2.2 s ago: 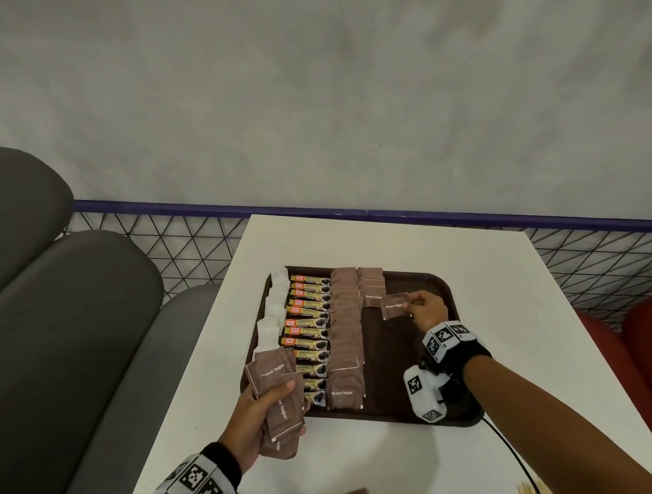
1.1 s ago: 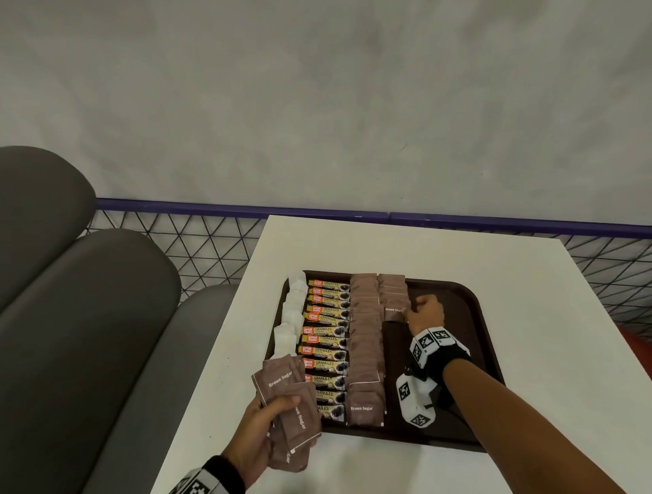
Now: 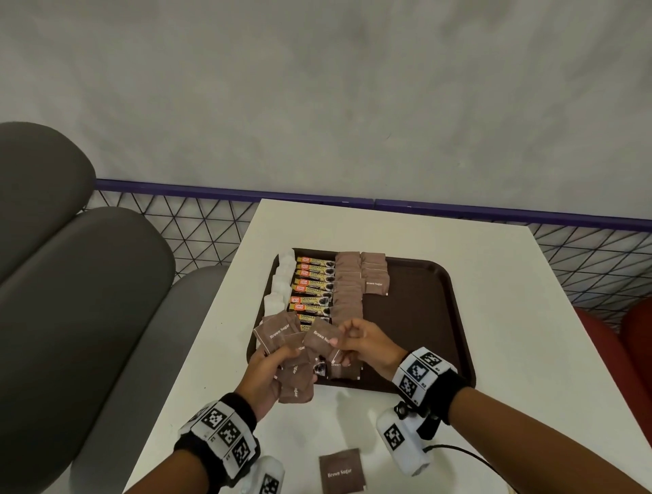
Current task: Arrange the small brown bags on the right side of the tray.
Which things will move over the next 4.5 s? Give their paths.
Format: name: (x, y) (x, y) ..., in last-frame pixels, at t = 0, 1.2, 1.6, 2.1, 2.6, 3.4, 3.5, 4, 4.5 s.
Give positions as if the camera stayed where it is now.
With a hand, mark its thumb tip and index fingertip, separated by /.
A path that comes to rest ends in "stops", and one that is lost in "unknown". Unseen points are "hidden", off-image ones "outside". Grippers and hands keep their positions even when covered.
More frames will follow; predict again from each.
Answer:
stack of brown sugar packets: (286, 356) (276, 349) (278, 348) (288, 359) (288, 360) (278, 355) (277, 354) (277, 350) (286, 351)
brown sugar packet: (324, 338) (373, 290) (374, 288) (377, 291) (377, 291) hidden hidden hidden hidden
brown sugar packet: hidden (288, 330) (291, 330) (309, 341) (347, 315) (376, 298) stops
brown sugar packet: hidden hidden hidden hidden hidden hidden hidden (294, 341) (310, 341)
left hand: (302, 351)/(305, 337) (288, 350)/(294, 335) (294, 349)/(297, 334) (311, 361)/(309, 339) (308, 361)/(310, 346) (294, 353)/(296, 337) (292, 352)/(295, 337) (288, 354)/(296, 335) (304, 352)/(303, 330)
right hand: (329, 341)/(336, 335) (381, 294)/(383, 284) (378, 289)/(388, 276) (320, 326)/(316, 324) (356, 319)/(358, 316) (379, 305)/(386, 303) (376, 306)/(385, 301) (378, 303)/(393, 295) (345, 313)/(348, 312)

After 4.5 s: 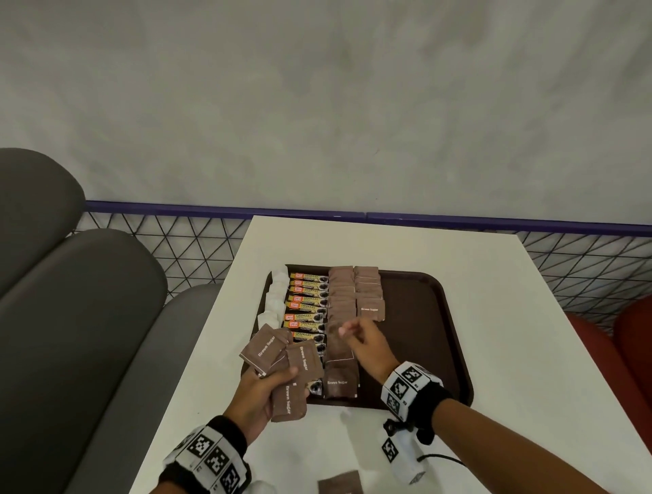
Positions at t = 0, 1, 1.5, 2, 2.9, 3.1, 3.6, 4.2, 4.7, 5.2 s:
stack of brown sugar packets: (281, 372) (282, 378) (278, 375) (274, 378) (292, 383) (297, 385) (297, 382) (282, 380) stops
brown sugar packet: (305, 361) (388, 317) (376, 316) (371, 315) (371, 318) (371, 318) hidden hidden hidden hidden
brown sugar packet: hidden hidden hidden (266, 352) (295, 349) (301, 350) (343, 326) (371, 325) stops
left hand: (299, 372)/(298, 350) (296, 359)/(300, 352) (282, 350)/(293, 347) (280, 355)/(288, 351) (306, 363)/(313, 355) (314, 367)/(319, 357) (300, 352)/(318, 356) (283, 351)/(302, 357) (286, 352)/(306, 358) (291, 351)/(305, 352)
right hand: (340, 330)/(343, 328) (395, 322)/(388, 312) (381, 322)/(386, 317) (374, 322)/(382, 316) (312, 338)/(316, 332) (309, 352)/(315, 343) (349, 332)/(354, 329) (375, 328)/(382, 328) (373, 328)/(383, 326) (344, 314)/(348, 311)

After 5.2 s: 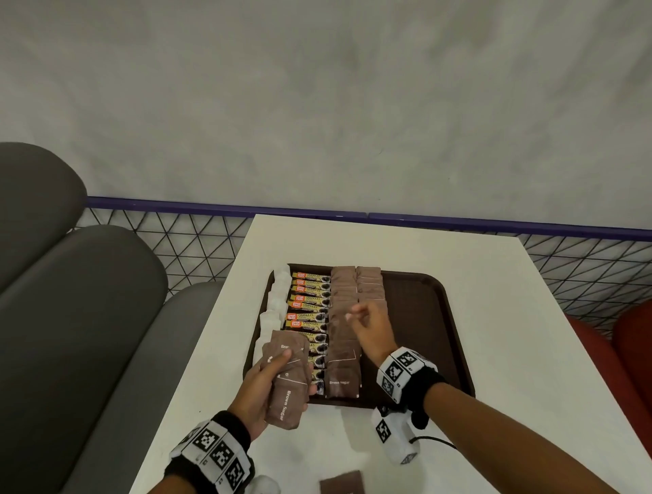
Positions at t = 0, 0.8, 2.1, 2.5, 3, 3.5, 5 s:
stack of brown sugar packets: (287, 378) (291, 392) (283, 386) (282, 372) (276, 364) (278, 371) (283, 364)
brown sugar packet: hidden (307, 345) (375, 328) (372, 323) (375, 335) hidden hidden
brown sugar packet: hidden hidden hidden (293, 385) (296, 370) (361, 329) (371, 335)
left hand: (295, 350)/(308, 352) (303, 360)/(316, 368) (292, 396)/(298, 365) (296, 370)/(293, 351) (291, 354)/(295, 344) (286, 366)/(286, 351) (292, 371)/(294, 348)
right hand: (347, 315)/(351, 311) (314, 335)/(318, 335) (380, 333)/(386, 324) (361, 320)/(369, 311) (292, 373)/(309, 366) (367, 334)/(367, 328) (354, 328)/(363, 318)

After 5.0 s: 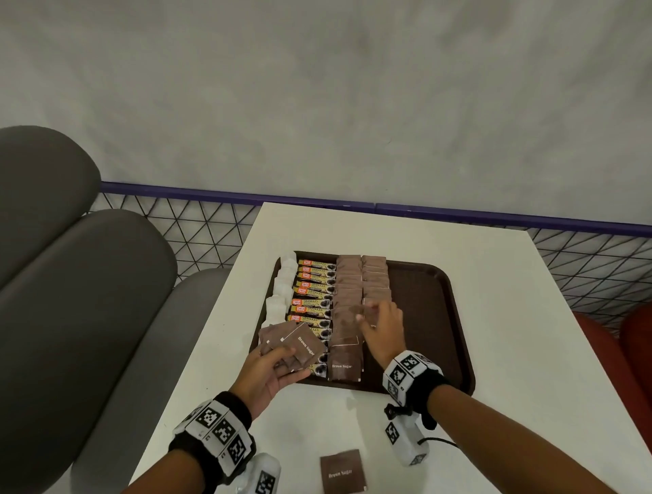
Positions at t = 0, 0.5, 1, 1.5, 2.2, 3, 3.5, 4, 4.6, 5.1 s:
brown sugar packet: (305, 344) (306, 343) (312, 339) (386, 325) (378, 331) (381, 334) hidden hidden hidden hidden
brown sugar packet: hidden hidden hidden hidden (299, 348) (318, 351) (386, 332) (383, 339) (376, 338) (381, 347)
right hand: (358, 314)/(367, 305) (297, 354)/(311, 349) (312, 345)/(319, 336) (391, 330)/(394, 329) (386, 336)/(392, 328) (313, 356)/(318, 352) (391, 338)/(395, 333) (384, 347)/(395, 340) (362, 331)/(369, 321) (311, 354)/(314, 347)

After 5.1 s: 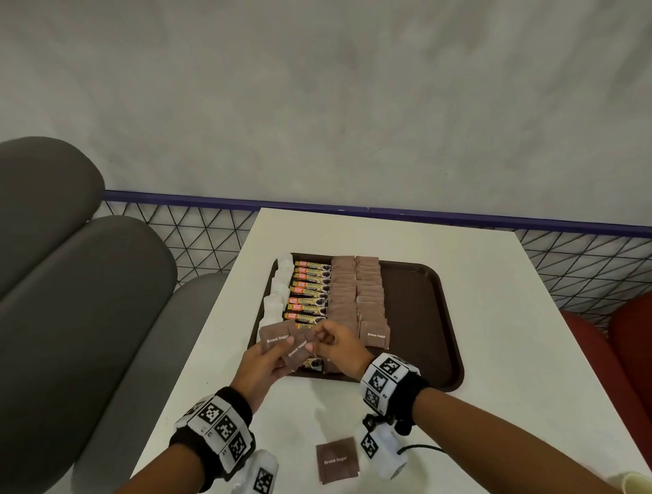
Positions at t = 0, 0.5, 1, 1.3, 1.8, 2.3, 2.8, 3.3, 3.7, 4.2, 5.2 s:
stack of brown sugar packets: (278, 339) (278, 336) (295, 340) (298, 341) (306, 341) hidden hidden hidden hidden hidden hidden
brown sugar packet: (298, 348) (357, 322) (377, 342) (372, 342) hidden hidden hidden hidden hidden hidden hidden
brown sugar packet: hidden hidden hidden hidden hidden (321, 351) (377, 349) stops
brown sugar packet: (337, 460) (337, 460) (337, 460) (337, 460) (337, 460) (337, 460) (337, 460) (337, 460) (340, 458) (335, 462) (315, 419)
brown sugar packet: hidden hidden hidden hidden hidden hidden hidden outside outside outside (360, 418)
brown sugar packet: hidden hidden hidden hidden hidden hidden hidden hidden outside outside (353, 434)
left hand: (293, 339)/(296, 326) (285, 337)/(290, 329) (291, 345)/(296, 340) (293, 347)/(300, 343) (300, 345)/(306, 337) (309, 350)/(313, 342) (313, 383)/(316, 370) (330, 428)/(331, 406) (339, 475)/(339, 423) (332, 482)/(330, 442) (317, 407)/(318, 406)
right hand: (306, 346)/(310, 339) (366, 324)/(368, 321) (385, 346)/(390, 344) (383, 343)/(384, 339) (345, 333)/(348, 324) (334, 349)/(335, 346) (387, 346)/(389, 348) (386, 349)/(391, 348) (374, 440)/(378, 431) outside (359, 424)/(352, 410)

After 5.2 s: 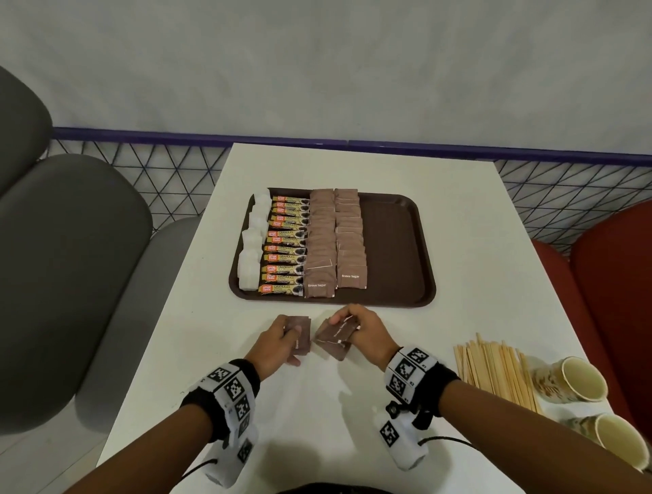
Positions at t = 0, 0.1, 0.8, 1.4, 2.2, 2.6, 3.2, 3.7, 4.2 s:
brown sugar packet: (297, 334) (301, 328) (288, 314) (282, 308) (284, 300) (279, 304) (285, 299) (290, 295) (304, 295)
brown sugar packet: (339, 331) (333, 326) (358, 291) (352, 278) (351, 279) hidden hidden hidden hidden
brown sugar packet: (332, 343) (328, 338) (301, 326) (298, 320) (306, 318) (345, 272) (349, 284) (349, 286) hidden
left hand: (298, 324)/(300, 324) (309, 313)/(311, 316) (299, 322)/(295, 300) (298, 320)/(294, 295) (305, 313)/(295, 290) (276, 300)/(285, 292) (284, 313)/(280, 295) (288, 299)/(286, 285) (297, 300)/(298, 290)
right hand: (338, 337)/(331, 324) (332, 329)/(327, 316) (366, 296)/(355, 284) (364, 286)/(361, 269) (305, 306)/(301, 289) (346, 274)/(353, 272) (356, 284)/(362, 284) (359, 284)/(370, 274) (313, 295)/(312, 289)

